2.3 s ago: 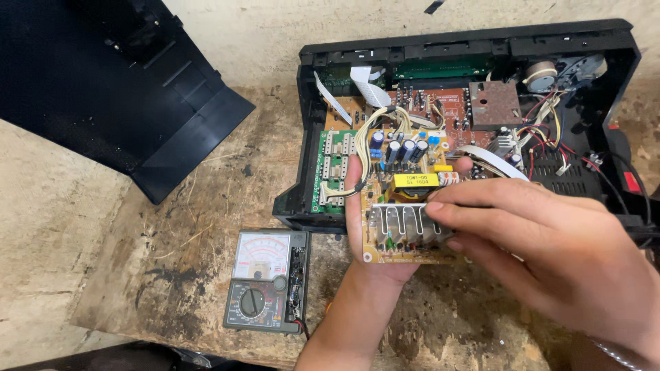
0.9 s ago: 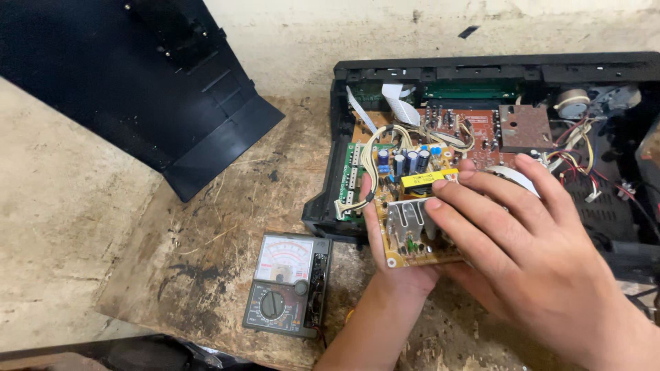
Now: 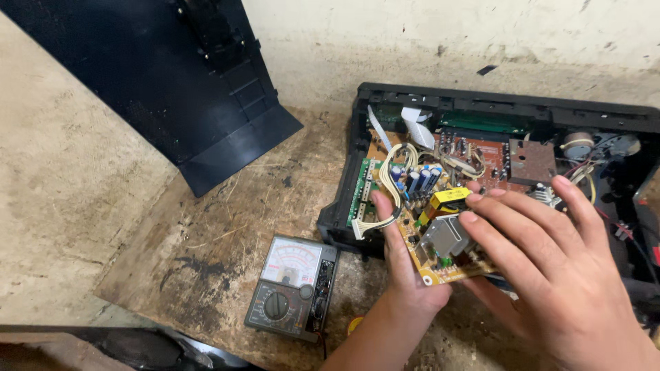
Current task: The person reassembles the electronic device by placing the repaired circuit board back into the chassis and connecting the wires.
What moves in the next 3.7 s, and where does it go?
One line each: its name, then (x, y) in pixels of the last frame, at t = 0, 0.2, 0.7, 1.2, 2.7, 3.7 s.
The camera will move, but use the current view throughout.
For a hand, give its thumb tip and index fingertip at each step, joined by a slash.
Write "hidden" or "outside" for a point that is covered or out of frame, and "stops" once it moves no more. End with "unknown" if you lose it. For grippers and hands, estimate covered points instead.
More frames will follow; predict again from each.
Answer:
green and tan power supply circuit board: (443, 218) (436, 223) (434, 225) (433, 221) (451, 326) (424, 312)
orange solder wire spool with yellow label: (355, 326) (355, 326) (355, 326) (355, 326) hidden (370, 343)
left hand: (376, 197)/(441, 168) (378, 196)/(440, 173) (382, 198)/(450, 182) (374, 194)/(466, 186) (458, 322)/(392, 266) (380, 348)/(361, 296)
right hand: (464, 269)/(465, 216) (446, 273)/(459, 215) (435, 275)/(447, 223) (435, 288)/(469, 248) (488, 331)/(482, 312) (470, 317)/(467, 300)

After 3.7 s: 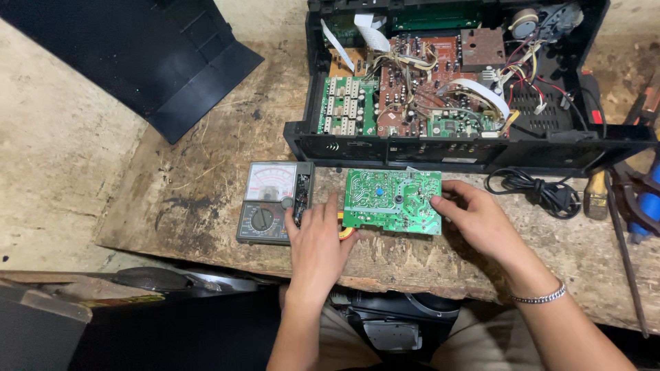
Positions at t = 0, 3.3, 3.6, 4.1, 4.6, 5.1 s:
green and tan power supply circuit board: (392, 201) (386, 187) stops
orange solder wire spool with yellow label: (344, 230) (370, 180) (363, 202) (371, 223) (373, 222) (376, 220)
orange-handled soldering iron: hidden (624, 152) (563, 178) (541, 192) (519, 202) (521, 208)
left hand: (356, 237)/(334, 196) (378, 185)/(369, 162) (374, 207)/(364, 187) (383, 228)/(374, 206) stops
right hand: (432, 197)/(431, 187) (635, 177)/(627, 191) (612, 161)/(597, 167) (589, 175)/(573, 183) (559, 185)/(551, 194) (564, 195)/(549, 200)

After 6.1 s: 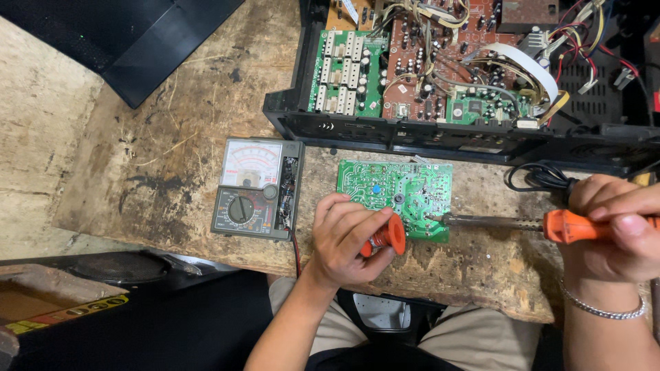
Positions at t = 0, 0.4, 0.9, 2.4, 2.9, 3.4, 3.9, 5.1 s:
orange solder wire spool with yellow label: (384, 237) (384, 237) (387, 236) (391, 234) (392, 234) (423, 268) (438, 279) (391, 257)
orange-handled soldering iron: (557, 226) (554, 227) (555, 233) (553, 233) (553, 232) (519, 201) (504, 212) (540, 222)
left hand: (394, 239)/(386, 213) (392, 237)/(387, 213) (395, 236)/(390, 212) (400, 234)/(393, 211) (400, 234)/(396, 213) (437, 265)/(416, 243) (449, 293)/(439, 255) (403, 266)/(397, 235)
right hand: (622, 224)/(597, 222) (618, 226)/(595, 222) (617, 234)/(597, 232) (615, 235)/(594, 231) (620, 233)/(597, 230) (517, 248)/(521, 224) (493, 242)/(502, 237) (598, 229)/(580, 218)

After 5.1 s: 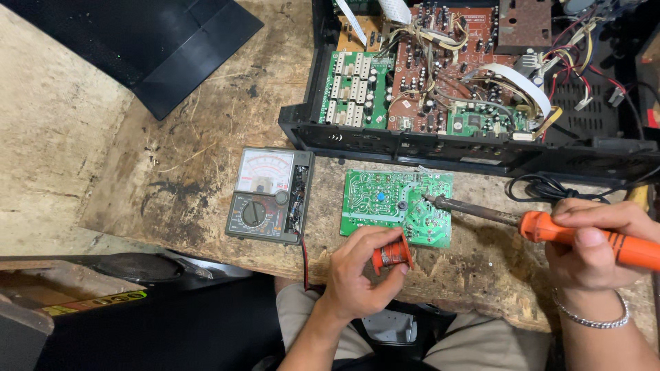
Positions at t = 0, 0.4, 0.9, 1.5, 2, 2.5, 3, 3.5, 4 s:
orange solder wire spool with yellow label: (392, 255) (393, 254) (397, 252) (401, 250) (405, 248) (405, 247) (411, 246) stops
left hand: (403, 264)/(397, 233) (404, 263)/(399, 232) (407, 260)/(404, 230) (412, 258)/(406, 228) (414, 257)/(410, 226) (415, 258)/(411, 227) (418, 254)/(417, 223) stops

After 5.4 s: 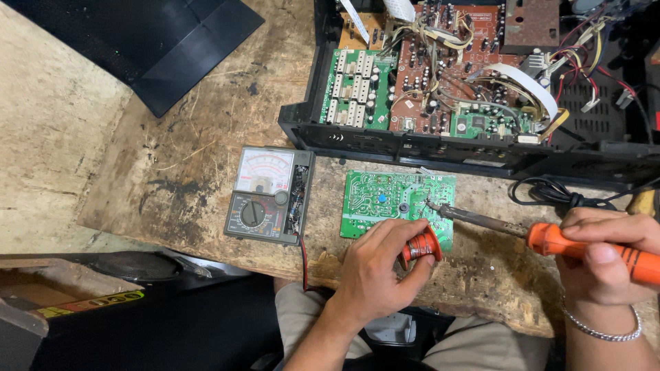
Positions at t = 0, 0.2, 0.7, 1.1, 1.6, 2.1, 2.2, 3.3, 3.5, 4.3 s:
orange solder wire spool with yellow label: (421, 246) (421, 246) (457, 293) (456, 295) (430, 277) (375, 208) (376, 206) (385, 200) stops
orange-handled soldering iron: (540, 238) (538, 238) (510, 215) (497, 223) (544, 224) (555, 213) (552, 213) (539, 214) (542, 215) (536, 216)
left hand: (429, 257)/(425, 223) (428, 257)/(424, 224) (471, 310)/(468, 268) (454, 314)/(465, 267) (449, 277)/(428, 258) (383, 206)/(364, 185) (379, 207)/(366, 181) (385, 203)/(378, 177) stops
right hand: (594, 248)/(577, 233) (591, 247)/(574, 233) (521, 266)/(515, 230) (492, 254)/(500, 240) (530, 259)/(553, 248) (597, 220)/(596, 203) (592, 216)/(592, 205) (573, 214)/(576, 207) (577, 215)/(579, 208) (571, 217)/(573, 210)

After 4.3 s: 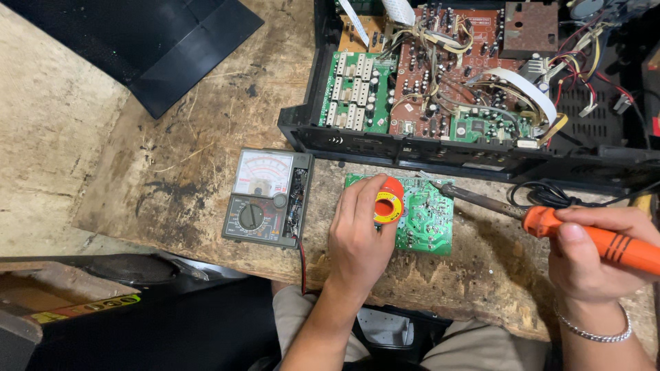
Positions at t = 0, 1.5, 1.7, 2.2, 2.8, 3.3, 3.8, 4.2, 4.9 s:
orange solder wire spool with yellow label: (388, 202) (392, 197) (394, 196) (404, 194) (409, 191) (412, 188) (415, 186) (397, 216) (460, 292)
orange-handled soldering iron: (536, 221) (536, 222) (535, 222) (553, 219) (548, 220) (548, 220) (548, 220) (572, 227) (509, 238)
left hand: (388, 206)/(381, 178) (392, 201)/(388, 173) (394, 202)/(389, 171) (398, 198)/(398, 167) (402, 198)/(404, 165) (405, 198)/(408, 161) (407, 195)/(413, 159) (414, 218)/(390, 194) (481, 302)/(457, 272)
right hand: (571, 222)/(573, 215) (570, 224)/(573, 216) (569, 224)/(572, 216) (593, 221)/(594, 213) (586, 221)/(587, 212) (584, 223)/(588, 213) (584, 223)/(585, 214) (615, 260)/(610, 223) (505, 271)/(505, 259)

